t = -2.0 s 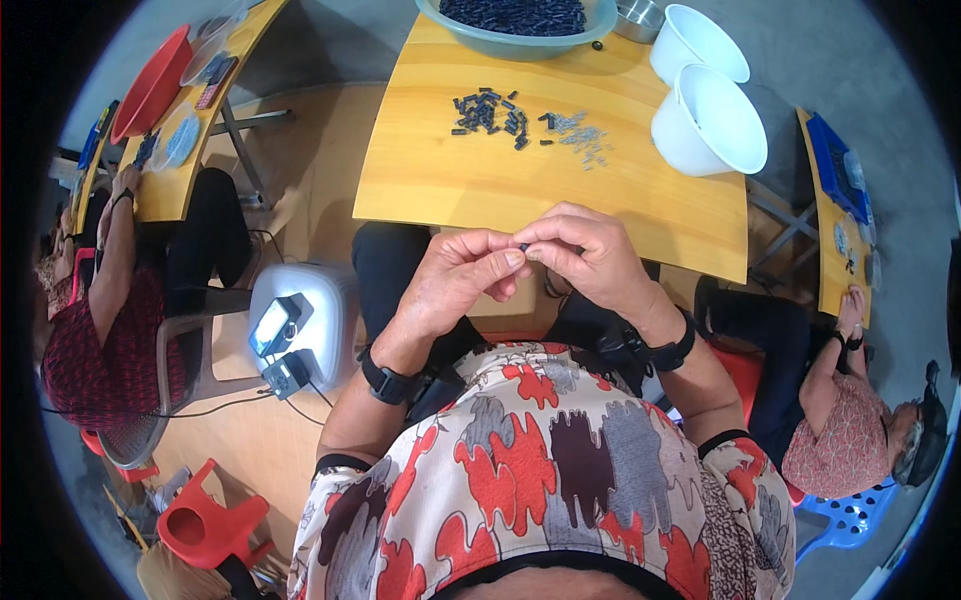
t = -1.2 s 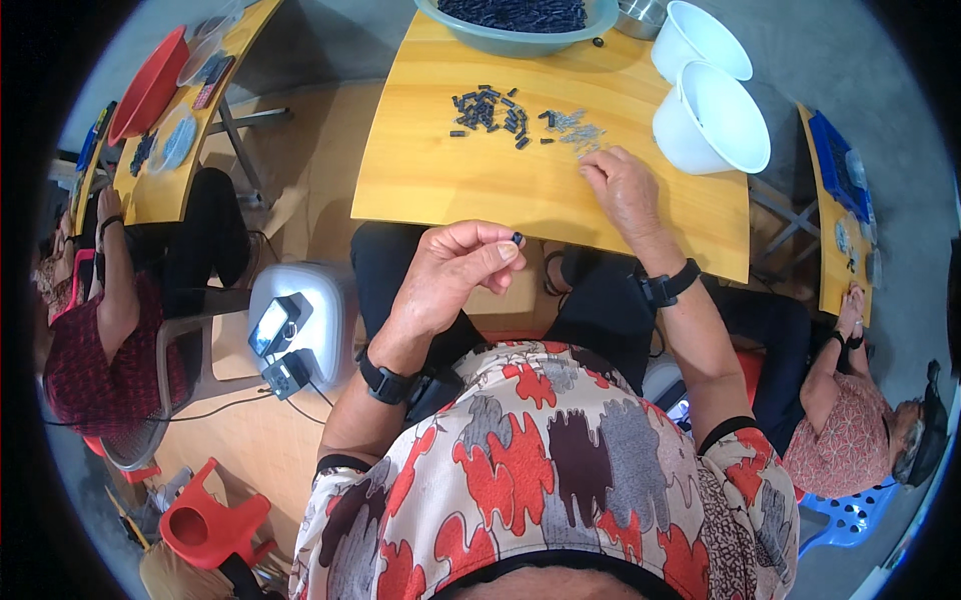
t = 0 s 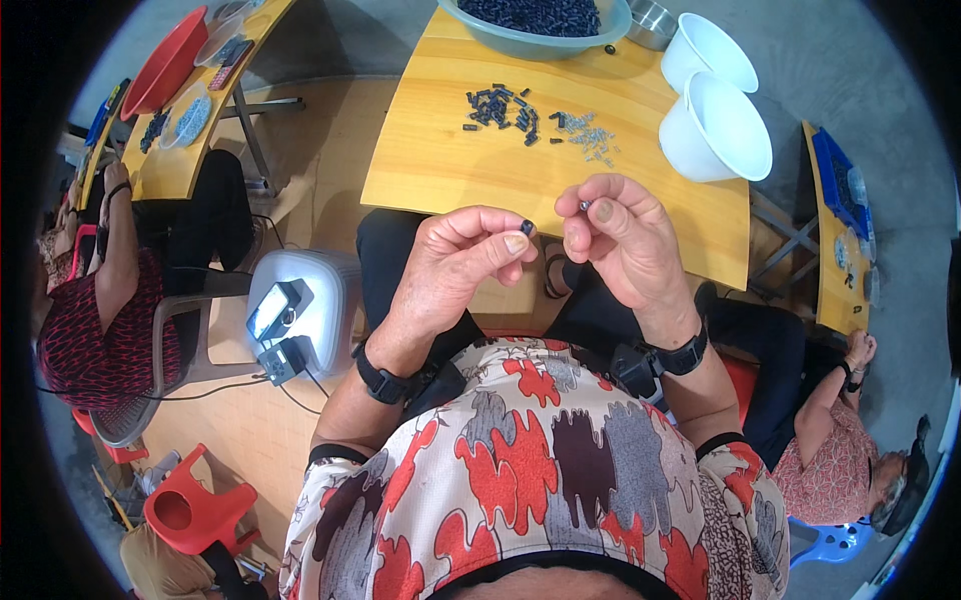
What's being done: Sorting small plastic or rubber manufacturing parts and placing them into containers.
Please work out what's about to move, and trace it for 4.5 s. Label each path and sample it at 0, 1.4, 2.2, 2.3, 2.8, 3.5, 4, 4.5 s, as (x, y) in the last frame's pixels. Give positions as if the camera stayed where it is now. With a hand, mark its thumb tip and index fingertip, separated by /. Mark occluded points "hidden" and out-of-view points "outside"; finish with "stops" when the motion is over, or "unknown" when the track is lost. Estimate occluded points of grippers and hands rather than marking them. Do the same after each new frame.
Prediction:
small black plastic sleeve: (527, 228) (537, 243) (513, 235) (512, 234) (504, 233) (522, 229) (545, 240) (548, 241)
slim black plastic insert: (556, 141) (556, 141) (556, 141) (556, 141) (554, 136) (565, 184) (555, 225) (554, 228)
tiny silver metal spring: (583, 207) (549, 238) hidden hidden hidden hidden hidden hidden
left hand: (515, 240)/(524, 230) (531, 262)/(539, 251) (502, 249)/(509, 242) (501, 249)/(508, 241) (494, 248)/(501, 241) (511, 243)/(517, 236) (535, 259)/(544, 248) (538, 261)/(547, 249)
right hand: (603, 205)/(578, 192) (558, 248)/(552, 228) (581, 178)/(584, 175) (572, 166)/(576, 162) (558, 143)/(558, 141) (579, 181)/(564, 179) (573, 219)/(553, 210) (571, 222)/(553, 210)

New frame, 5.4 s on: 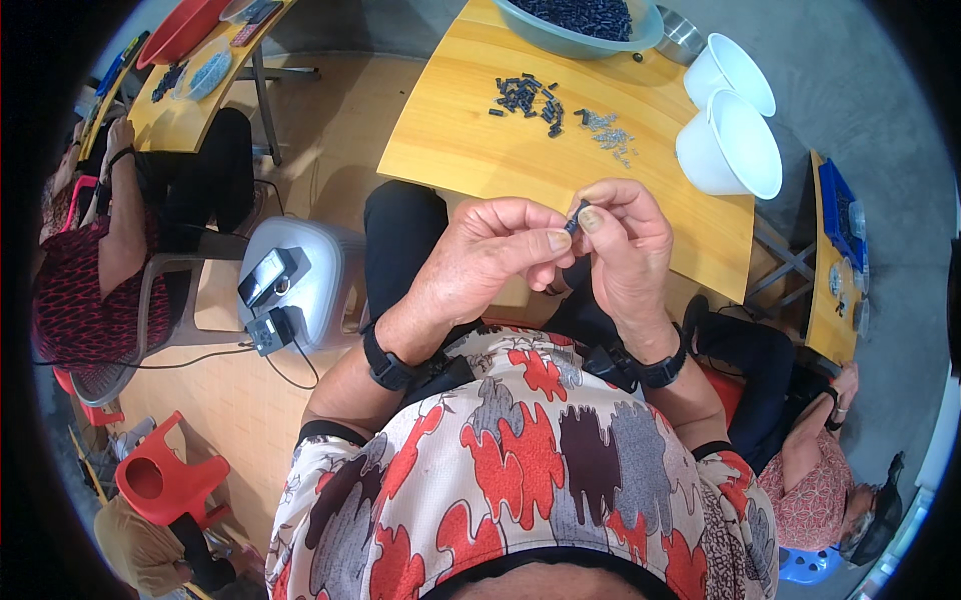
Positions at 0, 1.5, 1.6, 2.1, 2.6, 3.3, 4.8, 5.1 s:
slim black plastic insert: (581, 210) (568, 209) (566, 207) (561, 211) (560, 222) (565, 215) hidden hidden
right hand: (583, 219)/(586, 201) (561, 238)/(570, 201) (546, 249)/(568, 196) (550, 237)/(566, 198) (547, 240)/(563, 212) (564, 234)/(570, 206) (593, 124)/(587, 117) (595, 140)/(592, 130)

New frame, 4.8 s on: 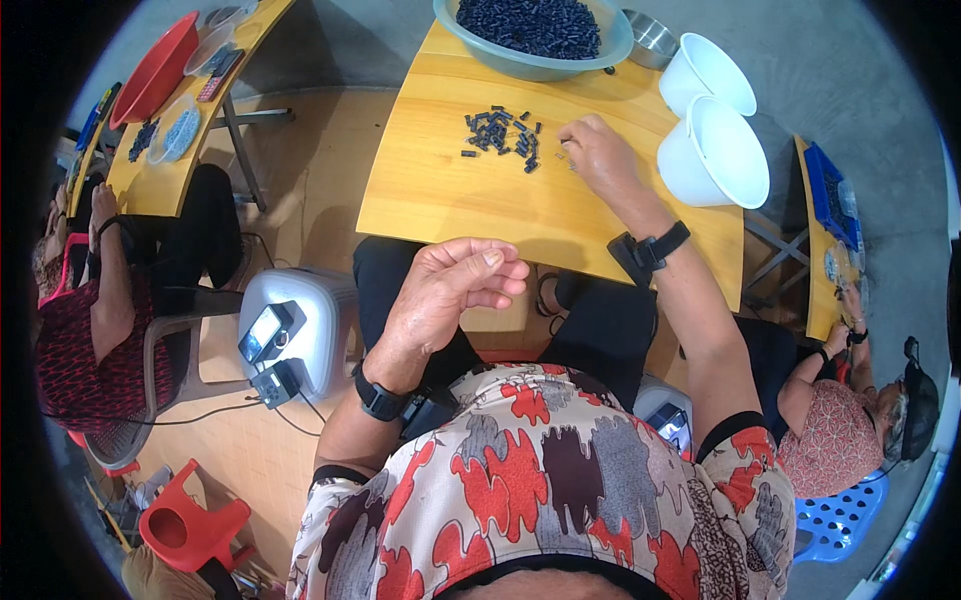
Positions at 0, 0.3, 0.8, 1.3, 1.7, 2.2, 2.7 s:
small black plastic sleeve: hidden (568, 158) (544, 239) (530, 264) (529, 274) (515, 269) (506, 261)
right hand: (569, 148)/(562, 141) (571, 169)/(567, 159) (553, 240)/(554, 224) (542, 261)/(548, 222) (543, 272)/(536, 237) (533, 261)/(528, 234) (590, 183)/(594, 178)

